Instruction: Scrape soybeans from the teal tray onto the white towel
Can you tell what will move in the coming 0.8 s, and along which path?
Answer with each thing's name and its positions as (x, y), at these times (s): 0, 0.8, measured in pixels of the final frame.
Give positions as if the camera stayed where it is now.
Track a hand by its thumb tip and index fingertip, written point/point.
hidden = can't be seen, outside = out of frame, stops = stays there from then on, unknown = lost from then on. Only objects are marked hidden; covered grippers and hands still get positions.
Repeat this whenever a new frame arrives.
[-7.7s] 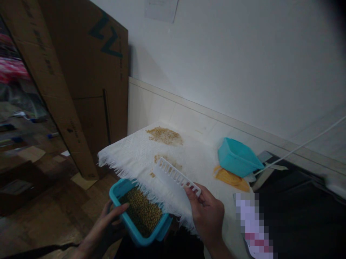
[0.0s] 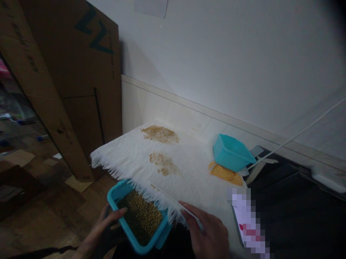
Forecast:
white slotted plastic scraper: (176, 204) (187, 188)
right hand: (186, 212)/(179, 206) (200, 194)/(197, 194)

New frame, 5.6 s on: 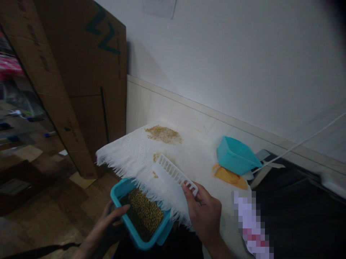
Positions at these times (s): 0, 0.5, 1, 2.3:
white slotted plastic scraper: (173, 181) (179, 192) (180, 187) (189, 183)
right hand: (184, 185)/(182, 183) (189, 196)/(186, 197) (189, 189)/(186, 193) (201, 187)/(199, 187)

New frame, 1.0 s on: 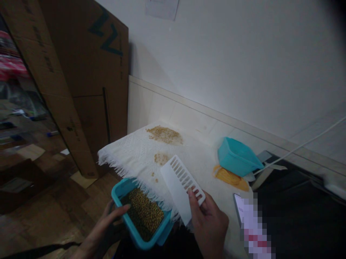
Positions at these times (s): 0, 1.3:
white slotted plastic scraper: (182, 187) (190, 183)
right hand: (190, 189)/(187, 194) (203, 188)/(200, 187)

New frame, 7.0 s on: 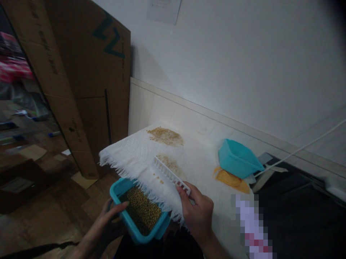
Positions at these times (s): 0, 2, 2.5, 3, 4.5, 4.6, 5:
white slotted plastic scraper: (169, 180) (197, 164) (194, 165) (192, 170) (189, 184) (189, 184) (193, 188)
right hand: (180, 187)/(176, 184) (204, 164)/(203, 165) (203, 165)/(202, 167) (201, 174)/(200, 173) (203, 189)/(199, 189) (203, 189)/(199, 189) (207, 194)/(202, 193)

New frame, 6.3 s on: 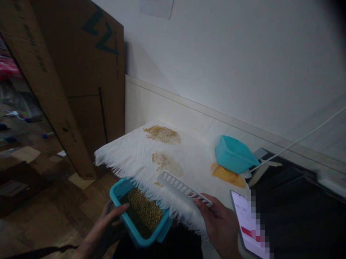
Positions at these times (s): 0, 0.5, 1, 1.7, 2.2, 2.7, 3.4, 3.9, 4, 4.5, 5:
white slotted plastic scraper: (181, 193) (186, 184) (182, 185) (176, 190) (184, 186) (191, 176) (182, 179) (180, 177) (179, 177) (172, 174) (167, 174)
right hand: (195, 198)/(192, 198) (196, 188)/(195, 189) (193, 190)/(190, 189) (190, 194)/(186, 195) (194, 186)/(191, 190) (200, 177)/(199, 178) (192, 180)/(190, 181) (190, 180)/(187, 180) (188, 180)/(186, 181) (183, 177)/(181, 177) (178, 177)/(176, 175)

